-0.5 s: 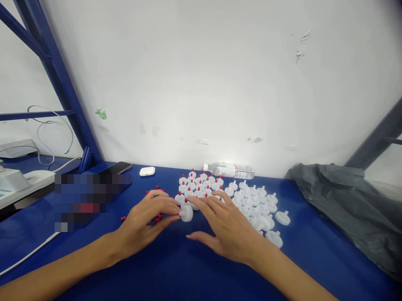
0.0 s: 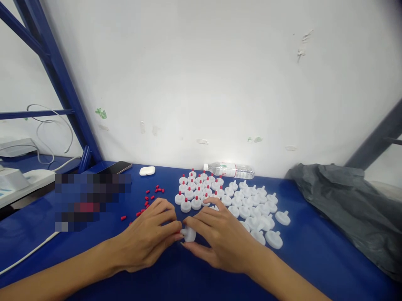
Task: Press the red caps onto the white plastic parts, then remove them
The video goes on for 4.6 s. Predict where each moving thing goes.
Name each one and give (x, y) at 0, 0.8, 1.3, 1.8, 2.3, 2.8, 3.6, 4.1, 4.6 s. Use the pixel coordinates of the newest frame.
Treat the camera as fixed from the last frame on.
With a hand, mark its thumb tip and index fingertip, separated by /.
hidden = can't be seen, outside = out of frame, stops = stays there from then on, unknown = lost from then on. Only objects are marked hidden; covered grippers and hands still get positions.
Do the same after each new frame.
white plastic spouted part: (188, 233) (208, 209) (201, 216) stops
white plastic spouted part: hidden hidden hidden (214, 199) (217, 195) (186, 239) (226, 191) hidden hidden
left hand: (178, 231)/(176, 238) (175, 218)/(178, 220) (170, 216)/(174, 219) (167, 215)/(173, 216) (170, 208)/(170, 218) (176, 230)/(173, 239) (165, 199)/(158, 211) (172, 216)/(175, 220) (171, 218)/(176, 219)
right hand: (185, 242)/(185, 228) (208, 208)/(204, 207) (207, 204)/(204, 196) (217, 196)/(213, 197) (213, 203)/(210, 194) (185, 239)/(182, 242) (222, 193)/(218, 189) (218, 199)/(211, 196) (223, 190)/(217, 192)

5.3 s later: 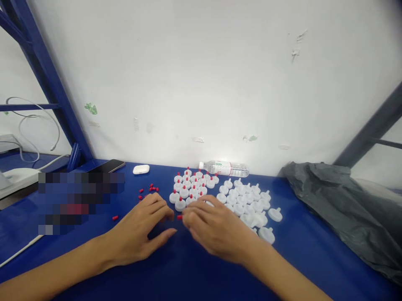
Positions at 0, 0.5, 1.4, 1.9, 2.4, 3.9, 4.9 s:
white plastic spouted part: (188, 218) (177, 229) (211, 184) hidden hidden hidden hidden
white plastic spouted part: (180, 205) (180, 205) (180, 205) (180, 205) (180, 205) (180, 222) (250, 172)
small red cap: (180, 217) (177, 217) (172, 217) (172, 219) (168, 215) hidden hidden
small red cap: (180, 199) (180, 199) (180, 199) (180, 199) (180, 199) (171, 220) (169, 215)
left hand: (172, 225)/(172, 225) (168, 225)/(164, 244) (171, 217)/(170, 223) (172, 222)/(176, 222) (172, 222)/(179, 208) (168, 222)/(171, 224) (176, 229)/(182, 233)
right hand: (190, 222)/(186, 226) (180, 234)/(182, 243) (219, 187)/(211, 180) (215, 195)/(208, 189) (217, 190)/(214, 195) (176, 234)/(174, 218) (247, 171)/(246, 168)

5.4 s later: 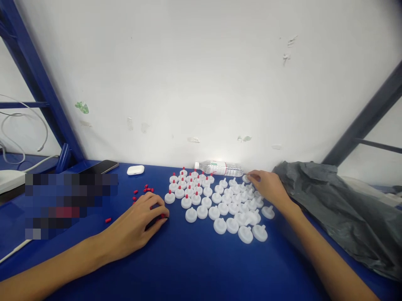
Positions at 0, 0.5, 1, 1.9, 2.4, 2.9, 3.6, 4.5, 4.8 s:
white plastic spouted part: (191, 215) (191, 215) (191, 215) (191, 215) (191, 215) (186, 234) hidden hidden hidden
white plastic spouted part: (170, 198) (170, 198) (168, 221) (179, 230) (202, 209) hidden hidden hidden hidden
white plastic spouted part: hidden hidden hidden hidden hidden hidden (196, 200) (175, 240) (173, 239)
small red cap: (170, 192) hidden hidden (169, 230) (165, 219) hidden hidden hidden hidden
left hand: (164, 218)/(168, 221) (163, 216)/(175, 196) (163, 217)/(180, 211) (165, 226)/(168, 233) (165, 220)/(167, 223) (165, 219)/(170, 221) (165, 220)/(169, 220) (166, 234)/(164, 244) (166, 238)/(164, 249)
right hand: (247, 177)/(248, 175) (247, 171)/(245, 175) (212, 187)/(208, 188) (167, 248)/(169, 215) (198, 206)/(198, 204) (183, 232)/(183, 232) (195, 209)/(194, 201) (172, 243)/(174, 247) (170, 248)/(174, 252)

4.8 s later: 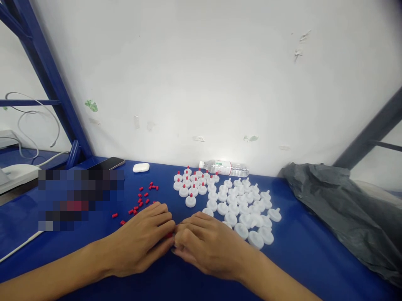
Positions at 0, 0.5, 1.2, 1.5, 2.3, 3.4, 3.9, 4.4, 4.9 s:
white plastic spouted part: (190, 201) (190, 201) (190, 201) (190, 201) (188, 205) (176, 224) (201, 199) (188, 209) (191, 205)
small red cap: (191, 196) (191, 196) (191, 196) (191, 196) (188, 199) hidden hidden (172, 215) (170, 211)
left hand: (172, 236)/(169, 246) (160, 230)/(174, 229) (172, 221)/(178, 222) (171, 219)/(176, 220) (168, 211)/(175, 214) (170, 214)/(162, 236) (159, 196)/(152, 211) (171, 215)/(177, 216) (170, 214)/(176, 213)
right hand: (176, 245)/(179, 249) (180, 238)/(177, 251) (206, 202)/(197, 193) (204, 207)/(197, 197) (187, 221)/(183, 207) (178, 230)/(178, 240) (204, 203)/(195, 202) (191, 220)/(186, 213) (197, 210)/(192, 202)

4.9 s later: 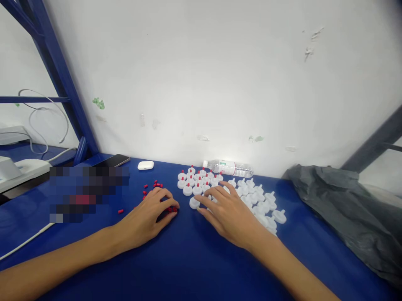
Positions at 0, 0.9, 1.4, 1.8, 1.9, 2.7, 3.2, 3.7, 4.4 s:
white plastic spouted part: hidden (203, 178) (174, 215) (186, 199) (195, 195) hidden hidden hidden hidden
white plastic spouted part: (197, 191) (197, 191) (197, 191) (197, 191) (197, 191) (197, 191) (186, 205) (170, 230) hidden
small red cap: hidden (202, 173) (165, 213) hidden hidden hidden hidden hidden hidden
small red cap: (198, 185) (198, 185) (198, 185) (198, 185) (198, 185) (186, 193) (176, 199) (163, 222) hidden
left hand: (175, 211)/(180, 211) (167, 203)/(177, 207) (168, 214)/(173, 206) (149, 195)/(154, 204) (149, 195)/(154, 204) (167, 192)/(170, 194) (168, 200)/(172, 195) (157, 217)/(162, 217) (165, 192)/(171, 190)
right hand: (201, 209)/(196, 200) (199, 184)/(199, 182) (169, 218)/(174, 220) (189, 202)/(186, 205) (194, 198)/(188, 200) (195, 190)/(189, 187) (186, 198)/(176, 198) (175, 215)/(174, 224) (201, 193)/(193, 184)

